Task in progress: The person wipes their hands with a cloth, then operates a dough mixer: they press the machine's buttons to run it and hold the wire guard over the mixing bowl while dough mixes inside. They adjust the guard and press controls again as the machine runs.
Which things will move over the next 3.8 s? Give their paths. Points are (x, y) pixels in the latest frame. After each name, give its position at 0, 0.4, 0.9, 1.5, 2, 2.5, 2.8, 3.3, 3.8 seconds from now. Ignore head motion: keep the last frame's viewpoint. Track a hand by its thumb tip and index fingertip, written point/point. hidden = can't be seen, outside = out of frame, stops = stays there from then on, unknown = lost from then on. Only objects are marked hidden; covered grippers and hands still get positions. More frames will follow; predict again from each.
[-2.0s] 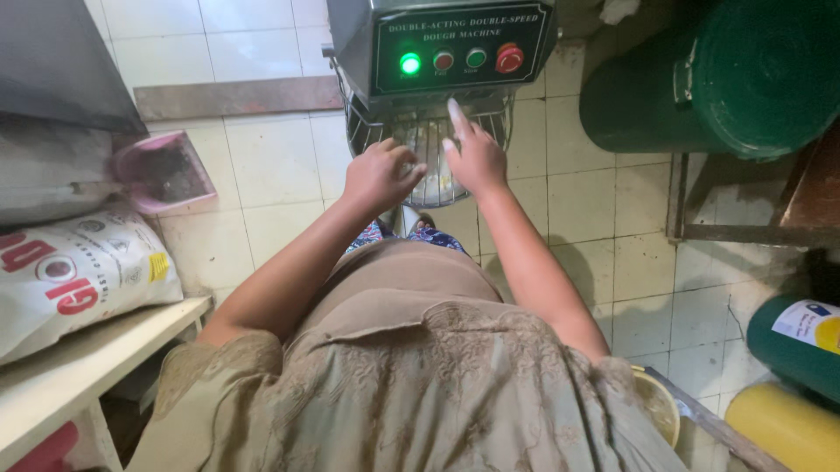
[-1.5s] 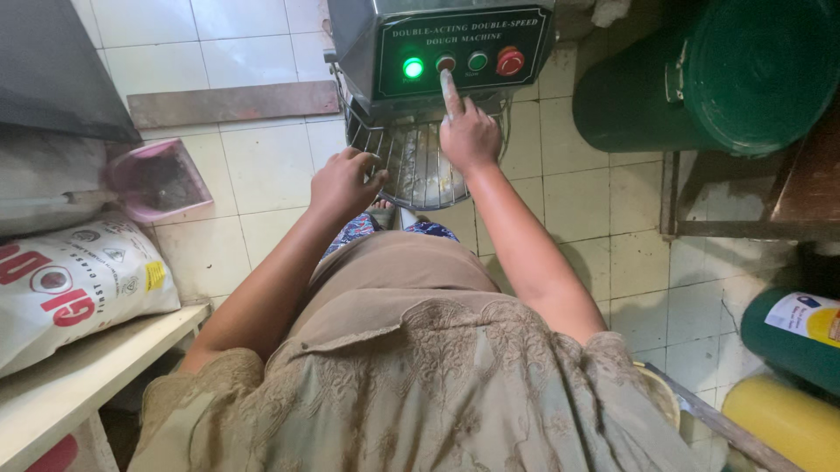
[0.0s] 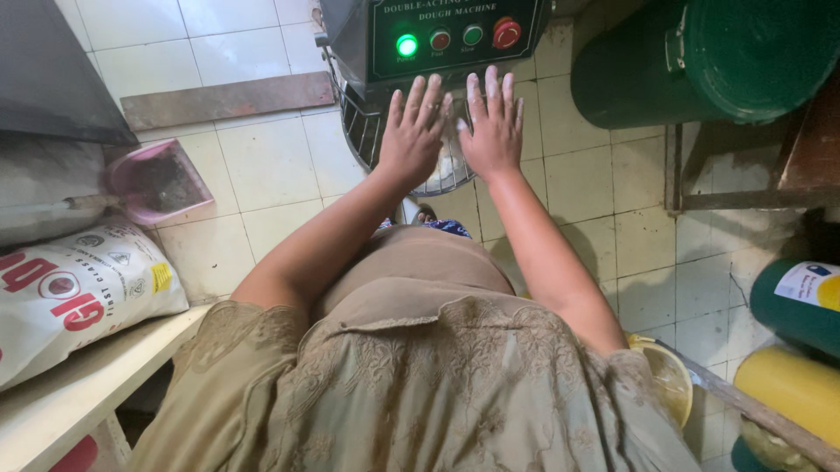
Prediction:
left hand: (438, 135)/(451, 89) (448, 145)/(447, 92) (448, 151)/(447, 93) (440, 152)/(428, 86) (425, 171)/(410, 102) (437, 176)/(424, 108) (439, 172)/(426, 104) (440, 165)/(428, 97) (437, 109)/(427, 39)
right hand: (455, 119)/(467, 67) (442, 116)/(456, 65) (443, 144)/(470, 83) (462, 124)/(473, 72) (473, 153)/(487, 107) (474, 155)/(490, 109) (465, 146)/(479, 95) (468, 151)/(482, 98) (467, 102)/(475, 42)

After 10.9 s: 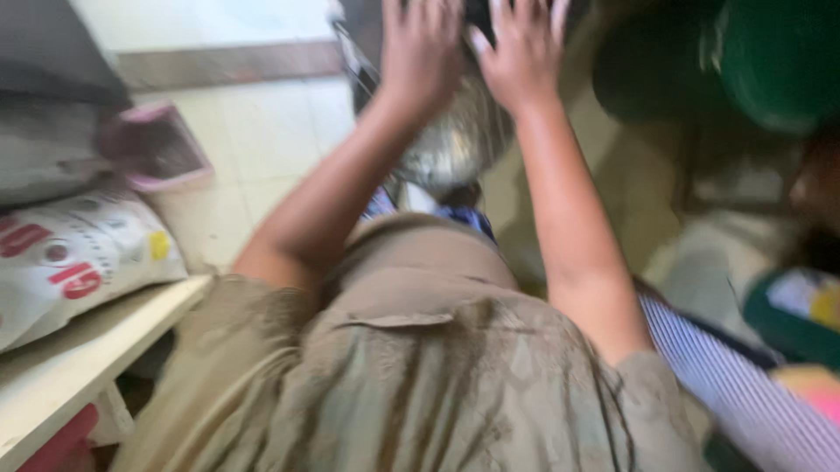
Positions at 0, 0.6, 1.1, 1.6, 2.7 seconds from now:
left hand: (453, 47)/outside (445, 34)/outside (436, 43)/outside (444, 60)/outside (415, 152)/(411, 142)
right hand: (474, 33)/outside (450, 24)/outside (443, 28)/outside (446, 55)/outside (452, 150)/(461, 150)

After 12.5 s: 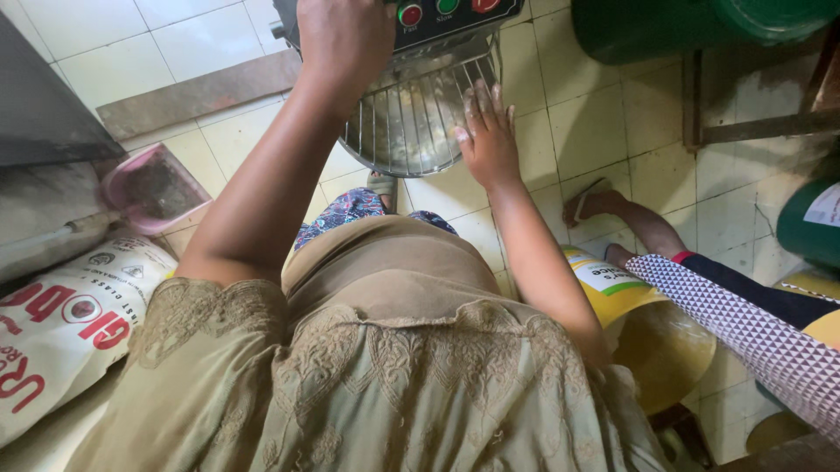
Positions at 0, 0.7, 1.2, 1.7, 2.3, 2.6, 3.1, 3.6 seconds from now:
left hand: (392, 3)/(381, 6) (388, 127)/(391, 78) (421, 154)/(409, 99) (406, 123)/(410, 60) (385, 18)/outside (377, 30)/outside (370, 57)/outside (377, 41)/outside
right hand: (451, 125)/(462, 79) (443, 126)/(451, 79) (427, 137)/(442, 89) (411, 120)/(440, 76) (401, 68)/(438, 29) (375, 12)/outside (391, 29)/outside (416, 28)/outside

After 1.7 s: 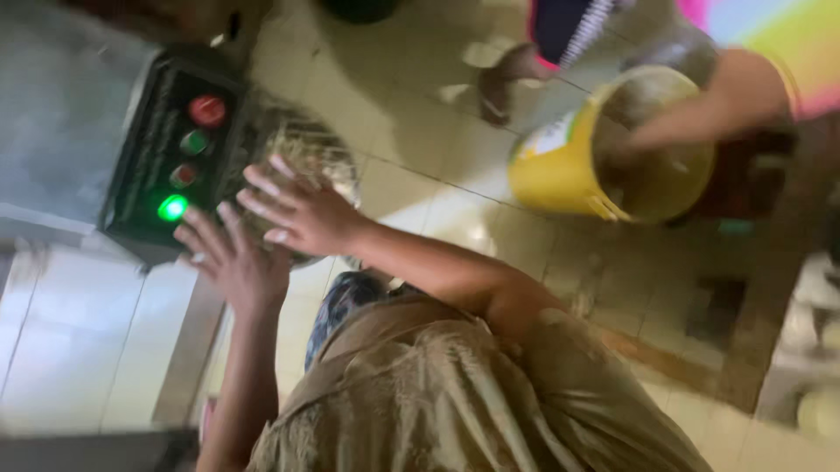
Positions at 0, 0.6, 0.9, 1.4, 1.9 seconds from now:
left hand: (275, 235)/(223, 201) (185, 196)/(115, 156) (190, 208)/(139, 162) (205, 227)/(172, 177) (198, 214)/(170, 167)
right hand: (266, 233)/(241, 191) (224, 212)/(206, 168) (172, 203)/(150, 156) (197, 197)/(171, 162) (209, 177)/(159, 158)

